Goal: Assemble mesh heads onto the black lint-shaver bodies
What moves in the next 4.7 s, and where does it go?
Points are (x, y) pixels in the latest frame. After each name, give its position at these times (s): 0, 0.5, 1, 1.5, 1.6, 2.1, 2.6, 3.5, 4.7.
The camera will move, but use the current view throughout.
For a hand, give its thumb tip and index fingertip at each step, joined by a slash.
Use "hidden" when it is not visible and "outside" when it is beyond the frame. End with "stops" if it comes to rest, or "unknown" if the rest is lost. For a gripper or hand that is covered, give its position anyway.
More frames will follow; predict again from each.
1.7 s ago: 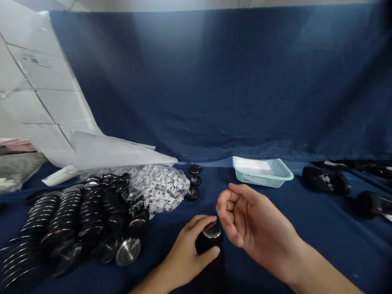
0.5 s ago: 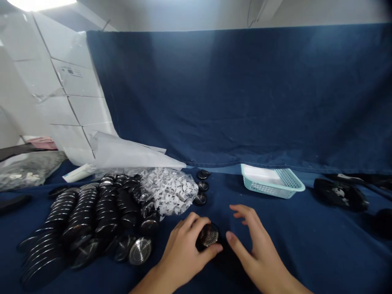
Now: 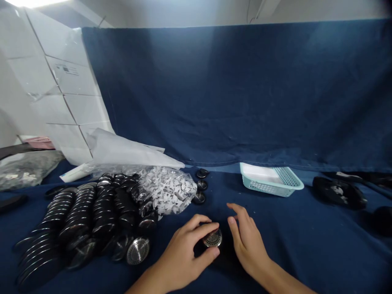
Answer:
black lint shaver with mesh head: (219, 247) (219, 251) (217, 249) (223, 258) (223, 255) (230, 251) (230, 248) (230, 251) (228, 245)
left hand: (216, 251)/(221, 226) (215, 260)/(221, 229) (219, 261)/(206, 235) (233, 284)/(216, 249) (234, 285)/(221, 250) (219, 281)/(235, 255) (220, 265)/(237, 258) (231, 280)/(242, 238) (230, 284)/(233, 243)
right hand: (232, 219)/(227, 206) (232, 224)/(226, 209) (234, 234)/(217, 215) (235, 232)/(220, 221) (235, 229)/(222, 220) (242, 208)/(239, 208) (243, 206)/(239, 207) (240, 209)/(236, 209) (241, 211)/(235, 211)

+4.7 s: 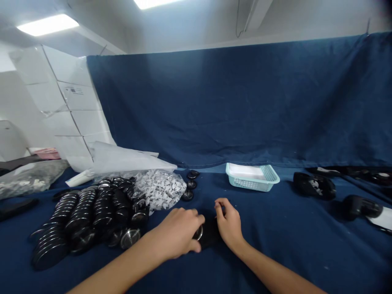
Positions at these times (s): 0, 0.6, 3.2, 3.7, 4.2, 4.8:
left hand: (199, 256)/(206, 227) (204, 243)/(199, 227) (184, 188)/(183, 196) (185, 195)/(184, 196) (191, 197)/(190, 198) (186, 193)/(184, 190)

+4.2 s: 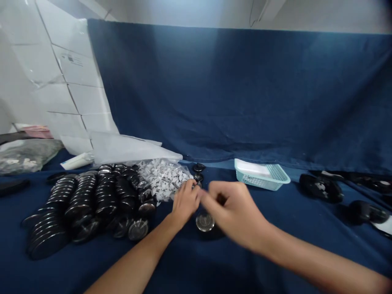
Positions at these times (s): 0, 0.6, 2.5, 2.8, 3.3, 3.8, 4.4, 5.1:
round black mesh cap: (195, 189) (193, 187) (197, 195) (198, 199) (199, 202) (200, 201) (201, 203) (197, 200)
round black mesh cap: (198, 177) hidden hidden hidden hidden hidden hidden (202, 198)
round black mesh cap: (198, 167) (198, 167) hidden (200, 168) (204, 162) (199, 168) (204, 177) (217, 190)
left hand: (202, 190)/(200, 191) (196, 185)/(194, 182) (200, 201)/(201, 184) (202, 205)/(200, 198) (207, 205)/(201, 201) (206, 204)/(201, 201) (212, 212)/(203, 202) (207, 195)/(206, 188)
right hand: (199, 195)/(214, 215) (193, 178)/(194, 171) unknown

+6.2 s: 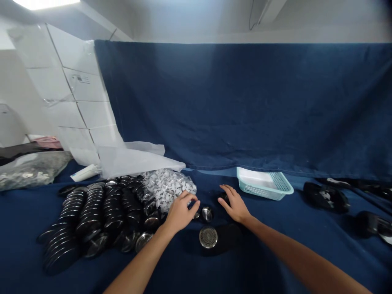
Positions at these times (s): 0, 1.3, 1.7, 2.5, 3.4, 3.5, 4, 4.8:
black lint shaver with mesh head: (219, 239) (219, 239) (219, 239) (219, 239) (222, 226) (221, 229) (226, 237) (226, 244)
round black mesh cap: (225, 199) (219, 207) (219, 208) (222, 201) (228, 207) stops
left hand: (198, 202)/(197, 204) (217, 229)/(214, 203) (217, 228)/(214, 206) (203, 208)/(205, 202) (217, 249)/(211, 222) (223, 256)/(215, 227) (224, 249)/(217, 236) (228, 267)/(220, 241)
right hand: (220, 199)/(220, 186) (216, 214)/(213, 201) (215, 213)/(213, 201) (219, 202)/(217, 194) unknown

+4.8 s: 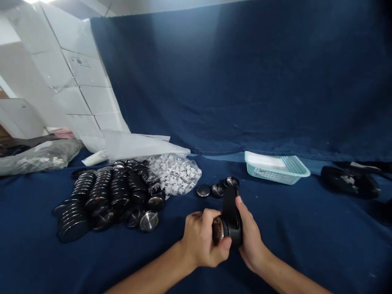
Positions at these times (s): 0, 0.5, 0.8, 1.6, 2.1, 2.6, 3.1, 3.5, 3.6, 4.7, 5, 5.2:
black lint shaver with mesh head: (230, 222) (229, 230) (229, 229) (223, 218) (224, 218) (226, 210) (225, 212) (225, 214) (227, 215) (228, 232) stops
left hand: (231, 242)/(222, 217) (241, 265)/(230, 209) (226, 253)/(227, 206) (225, 236)/(210, 216) (227, 234)/(212, 212) (215, 215)/(215, 209) (211, 217)/(216, 213) (216, 225)/(219, 212) (219, 234)/(220, 211) (216, 216)/(214, 217) (212, 216)/(211, 217) (213, 220)/(215, 217)
right hand: (237, 200)/(229, 205) (229, 195)/(210, 211) (229, 197)/(212, 216) (237, 202)/(219, 201) (235, 212)/(224, 202) (242, 188)/(227, 195) (241, 189)/(223, 194) (241, 189)/(225, 194) (241, 191)/(228, 194) (214, 167)/(210, 171) (169, 181)/(165, 182) (158, 188)/(147, 187)

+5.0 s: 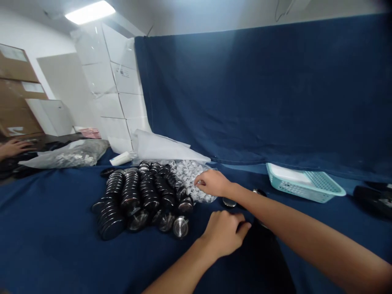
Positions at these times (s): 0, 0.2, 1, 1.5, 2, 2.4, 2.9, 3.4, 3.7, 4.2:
row of stacked black mesh caps: (111, 206) (111, 206) (111, 206) (107, 207) (110, 196) (109, 201) (107, 205) (106, 202) (105, 201) (106, 193)
left hand: (250, 226)/(246, 227) (251, 231)/(249, 227) (250, 254)/(253, 232) (124, 218)/(110, 204) (126, 208)/(115, 196) (124, 219)/(111, 201) (121, 238)/(110, 214) (115, 231)/(103, 209) (114, 227)/(109, 208) (133, 202)/(137, 195)
right hand: (199, 185)/(194, 187) (187, 191)/(176, 189) (181, 195)/(175, 190) (182, 193)/(173, 191) (204, 203)/(197, 203) (230, 208)/(220, 207) (267, 238)/(255, 228) (265, 240)/(253, 219) (268, 239)/(259, 216) (277, 229)/(271, 211)

